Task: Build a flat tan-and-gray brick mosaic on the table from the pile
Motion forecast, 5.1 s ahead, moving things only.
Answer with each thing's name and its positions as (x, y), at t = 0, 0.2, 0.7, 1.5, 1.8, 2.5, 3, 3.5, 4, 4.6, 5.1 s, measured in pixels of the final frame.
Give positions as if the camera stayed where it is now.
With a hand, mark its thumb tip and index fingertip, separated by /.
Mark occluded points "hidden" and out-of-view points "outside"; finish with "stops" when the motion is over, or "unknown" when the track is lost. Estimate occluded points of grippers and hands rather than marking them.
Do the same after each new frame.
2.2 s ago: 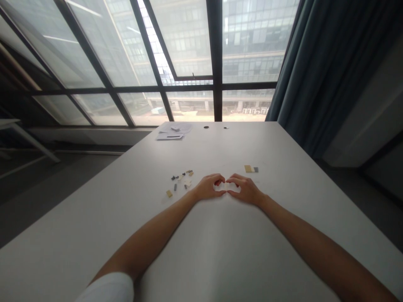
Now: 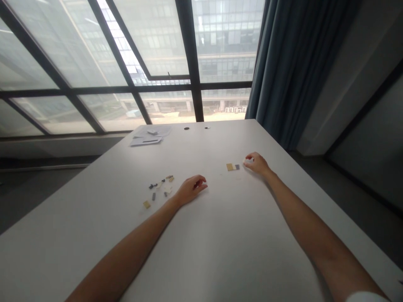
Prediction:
small white brick: (248, 162) (246, 164) (245, 166) (241, 167) stops
right hand: (245, 163)/(246, 160) (245, 166)/(245, 163) (244, 168)/(242, 164) (243, 169)/(243, 167) (242, 169)/(243, 167) (242, 168)/(242, 167) (242, 168)/(242, 167) (242, 168)/(242, 167) (246, 158)/(245, 160) (217, 181)/(217, 183) (216, 187)/(215, 188)

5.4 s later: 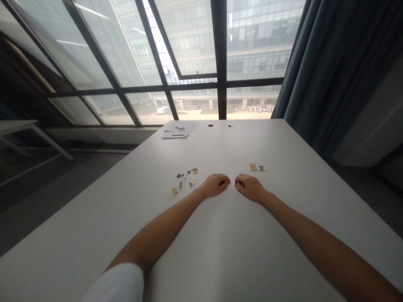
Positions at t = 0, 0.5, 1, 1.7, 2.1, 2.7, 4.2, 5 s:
small tan brick: (196, 171) (196, 171) (196, 171) (196, 171) (196, 171) hidden (202, 173) (233, 178)
left hand: (226, 183)/(230, 184) (227, 184)/(230, 184) (226, 184)/(230, 184) (227, 184)/(231, 184) (227, 184)/(231, 184) (220, 174)/(222, 171) (202, 176)/(200, 173) (231, 179)/(230, 179)

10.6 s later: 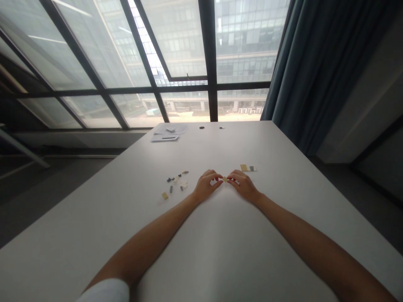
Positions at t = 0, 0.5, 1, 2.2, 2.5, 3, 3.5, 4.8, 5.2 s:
small tan brick: (225, 180) (225, 179) (224, 179) (226, 180) (225, 180) (225, 181) (225, 180) (259, 167) (258, 168)
right hand: (228, 180)/(227, 181) (228, 180)/(225, 181) (226, 183)/(227, 179) (229, 180)/(227, 181) (229, 181)/(227, 181) (228, 183)/(227, 181) (229, 183)/(226, 181) (260, 170)/(258, 166) (260, 171)/(259, 169)

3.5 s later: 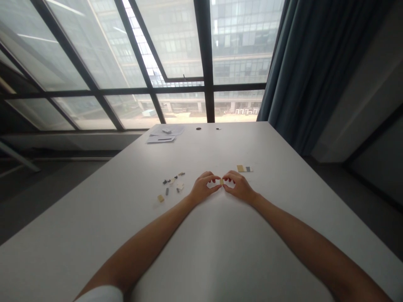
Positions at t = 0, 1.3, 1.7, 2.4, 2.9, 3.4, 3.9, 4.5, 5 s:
small tan brick: (222, 181) (255, 168) stops
left hand: (220, 186)/(220, 180) (214, 178)/(218, 181) (215, 178)/(218, 181) (215, 179)/(218, 181) (215, 179)/(218, 181) (215, 179)/(218, 181) (216, 180)/(219, 182) (219, 187)/(219, 191) (219, 186)/(220, 191)
right hand: (225, 185)/(223, 182) (256, 171)/(254, 167) (256, 171)/(255, 170) (255, 171)/(255, 170) (255, 171)/(255, 170) (256, 171)/(256, 170) (237, 169)/(237, 171) (224, 189)/(224, 190) (224, 189)/(223, 190)

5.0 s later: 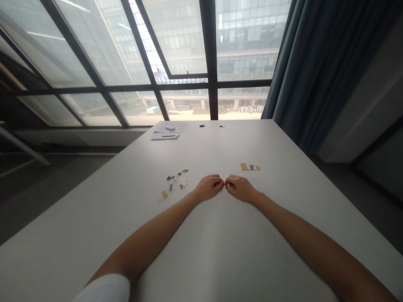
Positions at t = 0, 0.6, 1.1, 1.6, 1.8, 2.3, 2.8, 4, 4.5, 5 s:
tiny tan brick piece: (183, 171) (183, 171) (183, 171) (183, 171) (183, 171) (183, 171) hidden (220, 181) (225, 183) (225, 182)
left hand: (223, 183)/(223, 188) (223, 183)/(224, 187) (223, 183)/(224, 188) (223, 183)/(223, 188) (223, 183)/(223, 188) (214, 168)/(216, 171) (183, 169)/(182, 167) (217, 180)/(219, 180) (221, 184)/(224, 183) (223, 182)/(225, 182)

